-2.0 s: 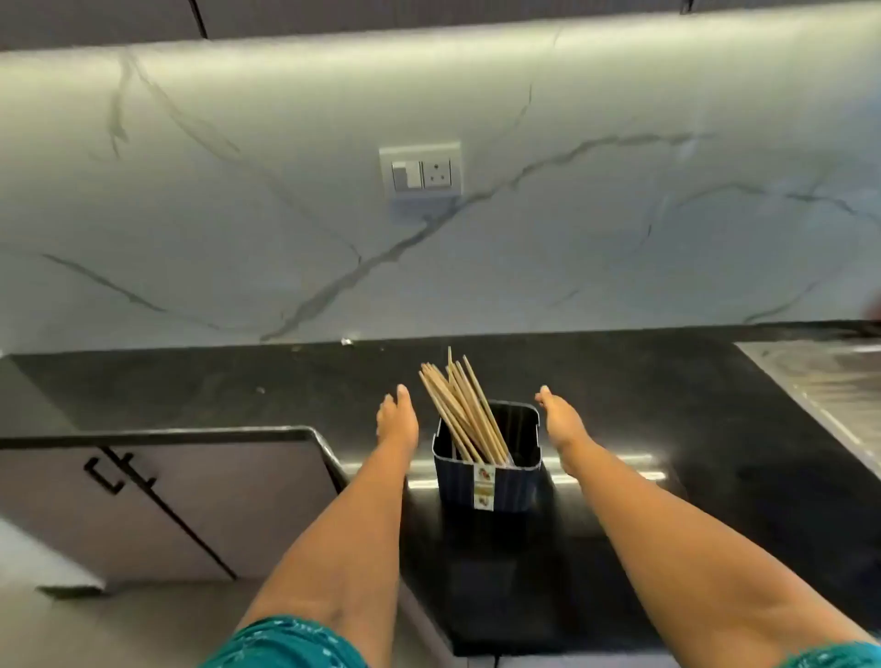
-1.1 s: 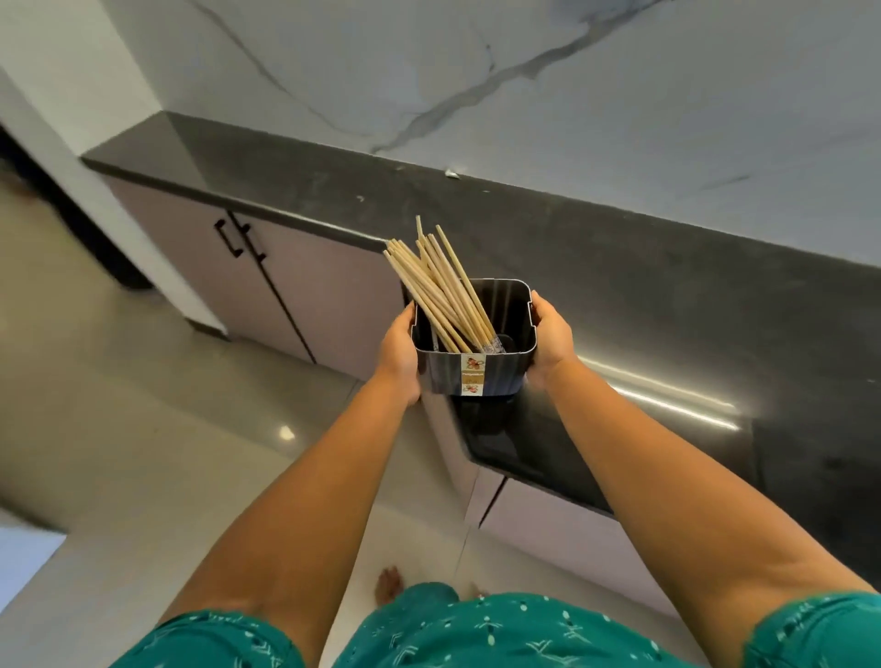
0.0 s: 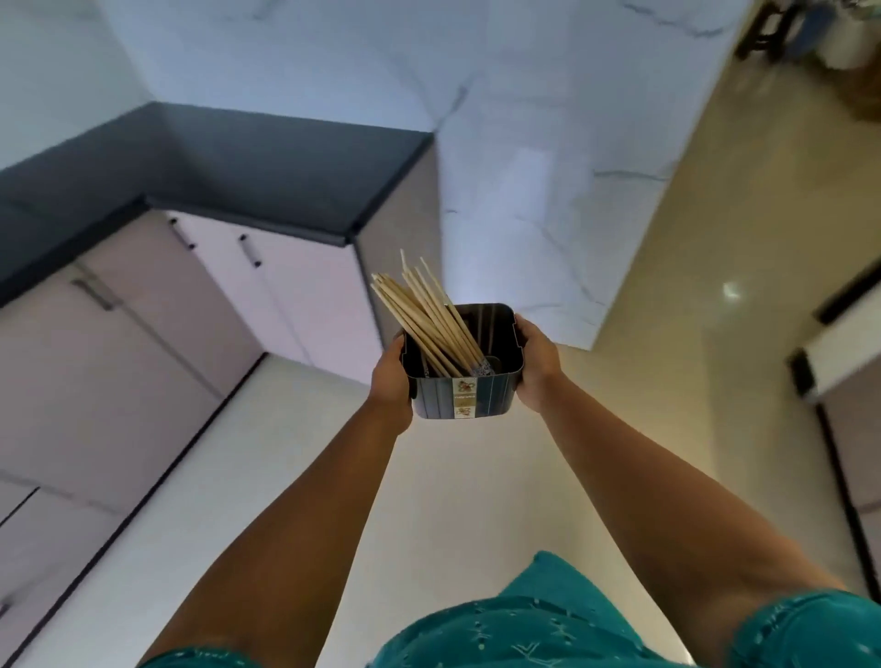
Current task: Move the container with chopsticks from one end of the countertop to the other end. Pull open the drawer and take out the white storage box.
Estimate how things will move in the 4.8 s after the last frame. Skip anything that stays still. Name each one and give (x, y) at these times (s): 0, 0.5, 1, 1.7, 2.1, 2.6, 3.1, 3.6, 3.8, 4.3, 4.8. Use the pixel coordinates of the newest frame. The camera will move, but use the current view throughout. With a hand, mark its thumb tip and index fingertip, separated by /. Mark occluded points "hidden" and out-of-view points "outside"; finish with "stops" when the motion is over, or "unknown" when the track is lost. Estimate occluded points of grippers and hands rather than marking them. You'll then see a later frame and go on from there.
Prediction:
dark ribbed plastic container: (463, 370) (199, 365) outside outside outside outside outside outside stops
bunch of wooden chopsticks: (432, 322) (122, 339) outside outside outside outside outside outside stops
left hand: (404, 332)/(429, 332) (88, 369)/(123, 350) outside outside outside outside outside outside outside outside outside
right hand: (511, 319)/(486, 327) (190, 300)/(178, 318) outside outside outside outside outside outside outside outside outside

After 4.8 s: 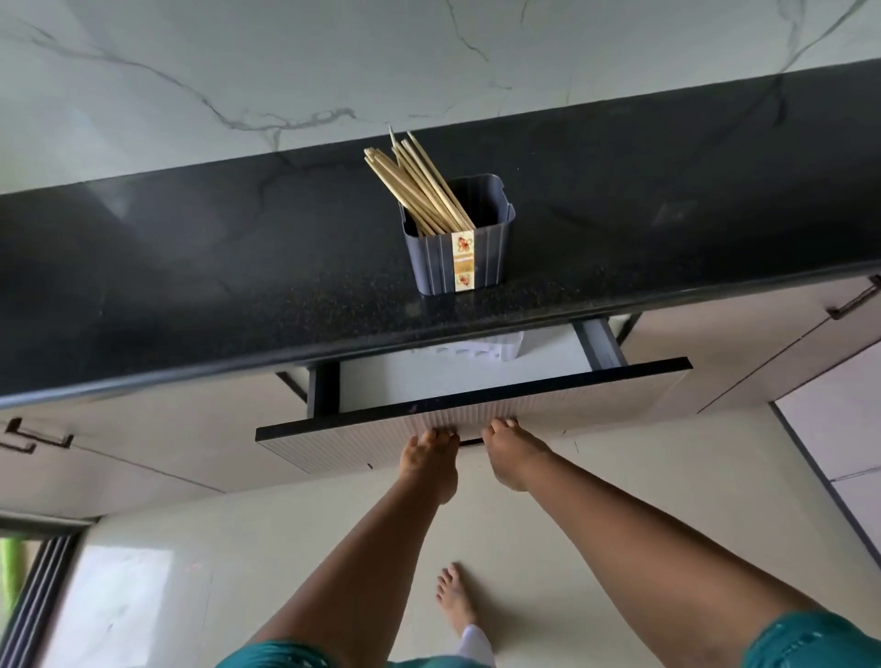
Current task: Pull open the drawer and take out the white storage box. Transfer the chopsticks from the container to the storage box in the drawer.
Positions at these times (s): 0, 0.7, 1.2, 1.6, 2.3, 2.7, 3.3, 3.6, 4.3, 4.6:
kitchen drawer with black handle: (468, 397) (493, 504) (499, 529) (500, 526) (490, 545) stops
white slotted storage box: (468, 347) (468, 347) (468, 347) (468, 347) (468, 347) (493, 495) (480, 478) stops
left hand: (443, 469)/(455, 428) outside/(484, 627) outside outside (501, 564)/(486, 558) (417, 509)/(404, 455) (394, 515)/(401, 504) (393, 517)/(401, 506) (470, 286)/(459, 270) (442, 199)/(441, 177)
right hand: (502, 447)/(490, 436) outside/(540, 655) outside outside (506, 581)/(499, 598) (565, 499)/(584, 487) (564, 473)/(567, 458) (567, 482)/(565, 481) (490, 288)/(489, 283) (465, 197)/(466, 186)

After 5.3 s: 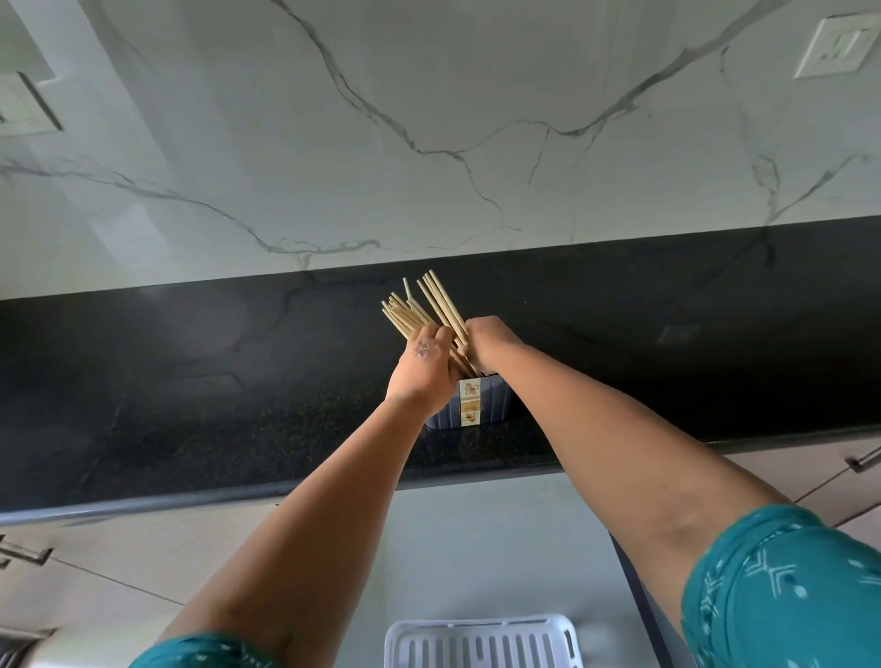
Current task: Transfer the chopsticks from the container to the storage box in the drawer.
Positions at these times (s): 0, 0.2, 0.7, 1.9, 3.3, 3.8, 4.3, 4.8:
small bunch of wooden chopsticks: (447, 311) (439, 284) (471, 431) outside outside stops
left hand: (445, 359)/(451, 339) (460, 337)/(470, 298) (443, 445)/(440, 445) outside/(448, 667) outside/(442, 667) outside/(444, 656) (454, 373)/(447, 331) (433, 354)/(449, 320)
right hand: (476, 349)/(473, 344) (468, 325)/(465, 314) (490, 453)/(488, 433) outside/(531, 638) outside (516, 643)/(524, 653) (471, 370)/(467, 364) (475, 364)/(475, 367)

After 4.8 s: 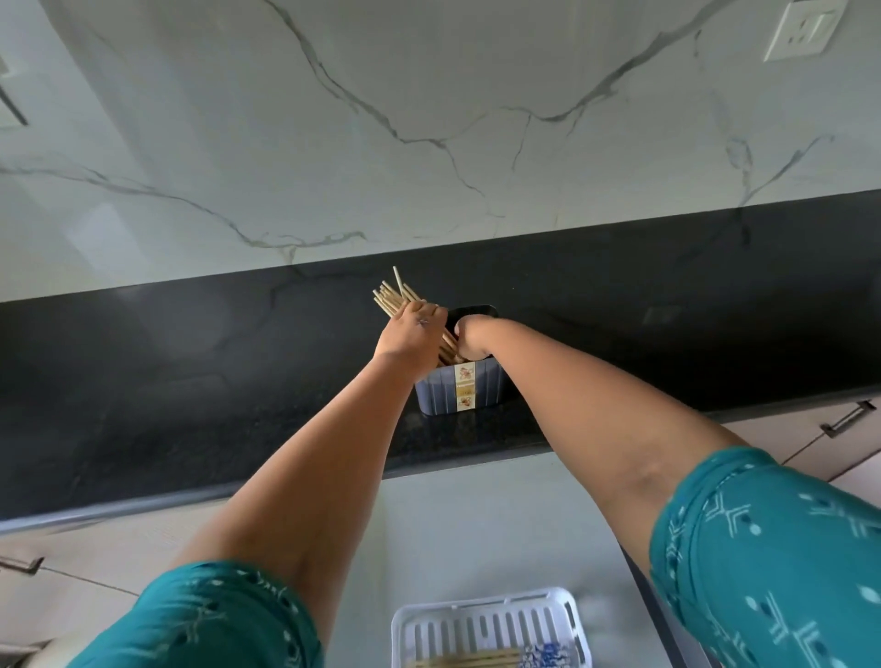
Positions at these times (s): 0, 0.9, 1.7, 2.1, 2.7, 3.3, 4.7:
small bunch of wooden chopsticks: hidden (401, 265) (482, 643) (477, 633) (482, 633) (482, 639) hidden
left hand: (428, 340)/(442, 306) (419, 282)/(421, 251) outside/(434, 624) (447, 667)/(433, 622) outside/(445, 615) outside/(435, 625) (422, 360)/(427, 348)
right hand: (469, 349)/(470, 351) (443, 291)/(434, 281) (561, 642)/(536, 627) (540, 633)/(513, 603) (501, 656)/(515, 609) outside/(513, 609) (464, 348)/(459, 342)

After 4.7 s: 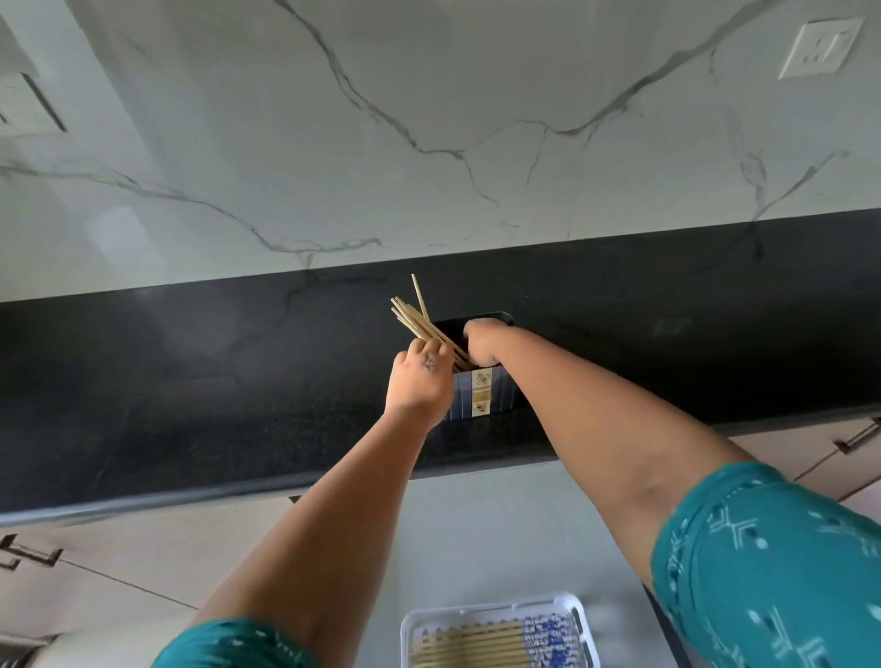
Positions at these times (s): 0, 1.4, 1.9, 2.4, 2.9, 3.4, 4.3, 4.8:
left hand: (440, 365)/(445, 353) outside outside/(449, 624) outside/(438, 623) outside/(443, 619) outside/(450, 623) outside/(455, 636) (483, 659)/(466, 629)
right hand: (480, 354)/(474, 349) (519, 617)/(506, 607) (516, 621)/(501, 598) (551, 627)/(533, 613) (529, 629)/(537, 624) (523, 629)/(523, 599) (516, 640)/(526, 636) (515, 613)/(521, 612)

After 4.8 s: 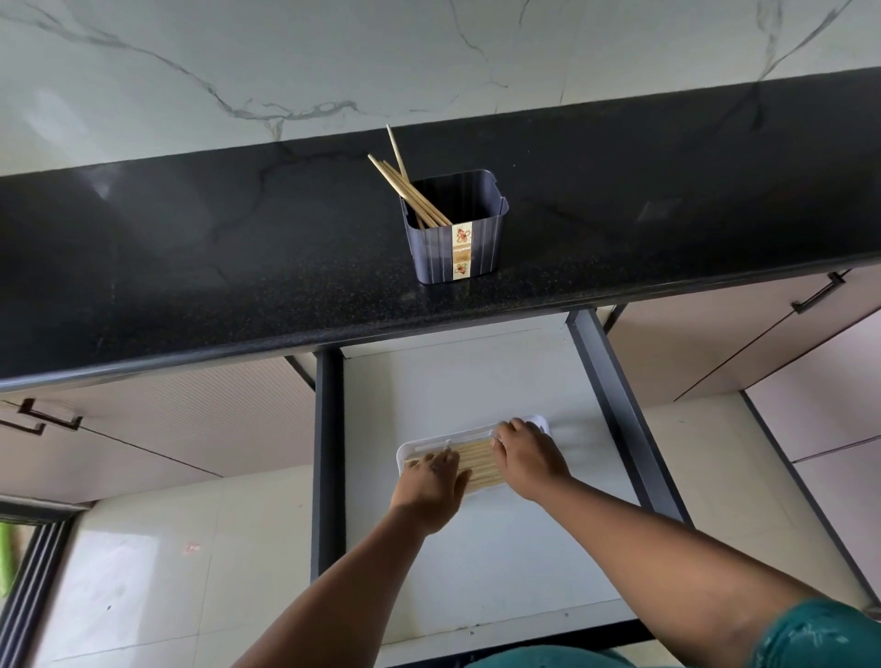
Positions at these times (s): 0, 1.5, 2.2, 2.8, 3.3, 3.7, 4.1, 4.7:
small bunch of wooden chopsticks: hidden (428, 182) (467, 132) (472, 471) (468, 460) (469, 457) (470, 458) hidden
left hand: (469, 467)/(454, 451) (403, 214)/(400, 199) (488, 281)/(468, 276) (435, 480)/(431, 479) (460, 497)/(424, 458) (458, 497)/(440, 454) (452, 492)/(436, 471) (465, 406)/(446, 414)
right hand: (496, 435)/(501, 436) (448, 214)/(453, 214) (459, 163)/(458, 179) (502, 464)/(496, 462) (505, 459)/(497, 449) (513, 459)/(492, 455) (525, 462)/(514, 464) (500, 390)/(489, 394)

